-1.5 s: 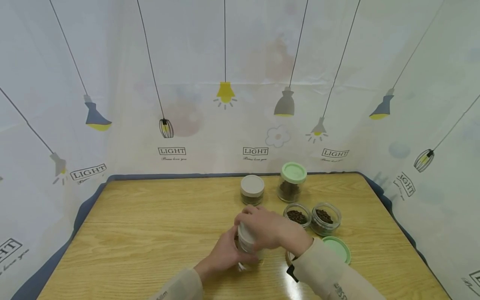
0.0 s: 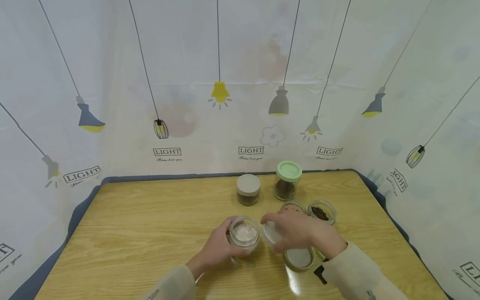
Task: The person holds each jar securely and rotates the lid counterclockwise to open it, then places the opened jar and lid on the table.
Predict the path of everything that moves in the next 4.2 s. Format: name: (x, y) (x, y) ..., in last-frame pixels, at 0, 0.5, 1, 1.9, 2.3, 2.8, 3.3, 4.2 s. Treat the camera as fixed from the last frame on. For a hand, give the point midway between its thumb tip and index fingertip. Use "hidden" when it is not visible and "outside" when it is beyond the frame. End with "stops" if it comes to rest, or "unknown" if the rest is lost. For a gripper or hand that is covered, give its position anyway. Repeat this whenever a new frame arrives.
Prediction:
clear jar of white flakes: (244, 238) (243, 238) (242, 236) (241, 235) (240, 235) (239, 235) (240, 233) (254, 222)
gray jar lid: (272, 232) (271, 241) (274, 250) (264, 256) (266, 258) stops
left hand: (247, 230) (246, 228) (245, 227) (245, 228) (243, 227) (243, 227) (243, 226) (256, 217)
right hand: (266, 232) (266, 238) (268, 242) (262, 247) (266, 251) (267, 254) (266, 246) (281, 223)

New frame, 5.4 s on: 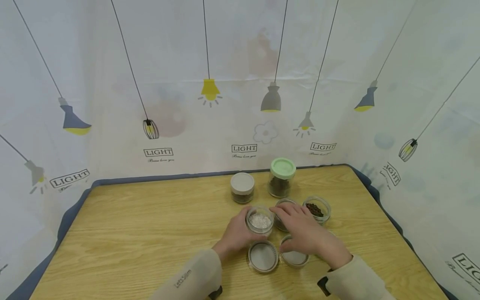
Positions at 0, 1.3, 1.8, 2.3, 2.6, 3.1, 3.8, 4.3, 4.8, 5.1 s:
left hand: (261, 217) (243, 217) (233, 207) (233, 197) (237, 192) (241, 188) (243, 187) (243, 187) (240, 187) (236, 190)
right hand: (272, 224) (269, 223) (268, 223) (261, 220) (254, 218) stops

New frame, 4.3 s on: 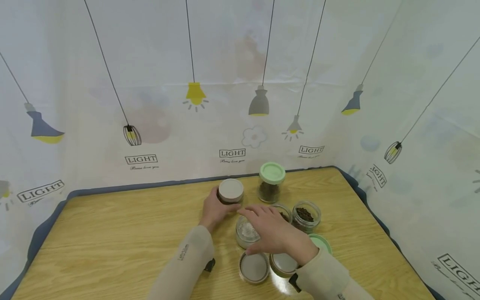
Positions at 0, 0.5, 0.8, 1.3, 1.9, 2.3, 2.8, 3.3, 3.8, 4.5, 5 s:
clear jar of coffee beans: (230, 200) (228, 200) (222, 204) (214, 222) (213, 239) (214, 245) (212, 245) (212, 246) (212, 246) (212, 251) (214, 250)
gray jar lid: (231, 188) (228, 189) (222, 192) (213, 209) (212, 224) (213, 230) (216, 233) stops
left hand: (232, 192) (229, 192) (225, 196) (218, 212) (216, 226) (219, 231) (221, 233) stops
right hand: (243, 226) (242, 225) (241, 224) (240, 226) (230, 225) (215, 221) (210, 226) (213, 226) (215, 229) (213, 238) (211, 218)

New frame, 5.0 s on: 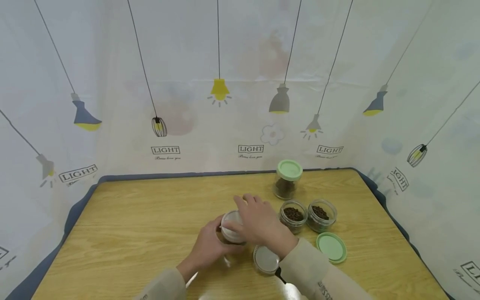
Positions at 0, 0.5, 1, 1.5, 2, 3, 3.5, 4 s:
right hand: (230, 209) (227, 217) (227, 225) (222, 224) (223, 213) (223, 230) (223, 214) (223, 221)

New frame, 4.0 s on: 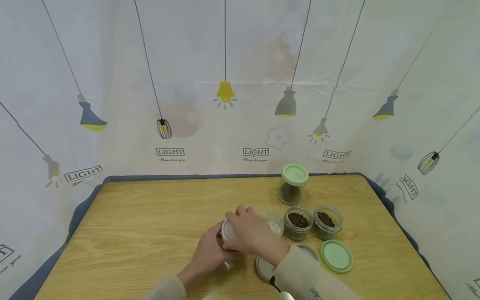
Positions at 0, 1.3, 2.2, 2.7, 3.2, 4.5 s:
clear jar of coffee beans: (225, 242) (227, 242) (228, 246) (228, 245) (228, 242) (230, 229)
gray jar lid: (232, 230) (233, 229) (232, 236) (231, 235) (234, 230) (250, 251)
left hand: (240, 232) (240, 231) (240, 234) (241, 234) (240, 232) (234, 224)
right hand: (226, 226) (225, 225) (229, 237) (229, 233) (231, 229) (244, 249)

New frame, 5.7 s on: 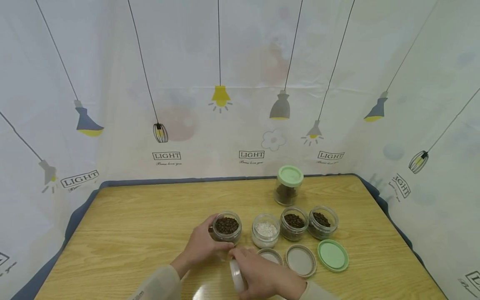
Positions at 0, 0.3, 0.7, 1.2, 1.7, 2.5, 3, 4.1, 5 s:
left hand: (230, 224) (229, 223) (229, 223) (228, 222) (228, 222) (229, 224) (233, 229) (232, 230) (226, 210)
right hand: (233, 270) (230, 268) (230, 269) (235, 265) (232, 265) (237, 259) (245, 247) (249, 245) (267, 225)

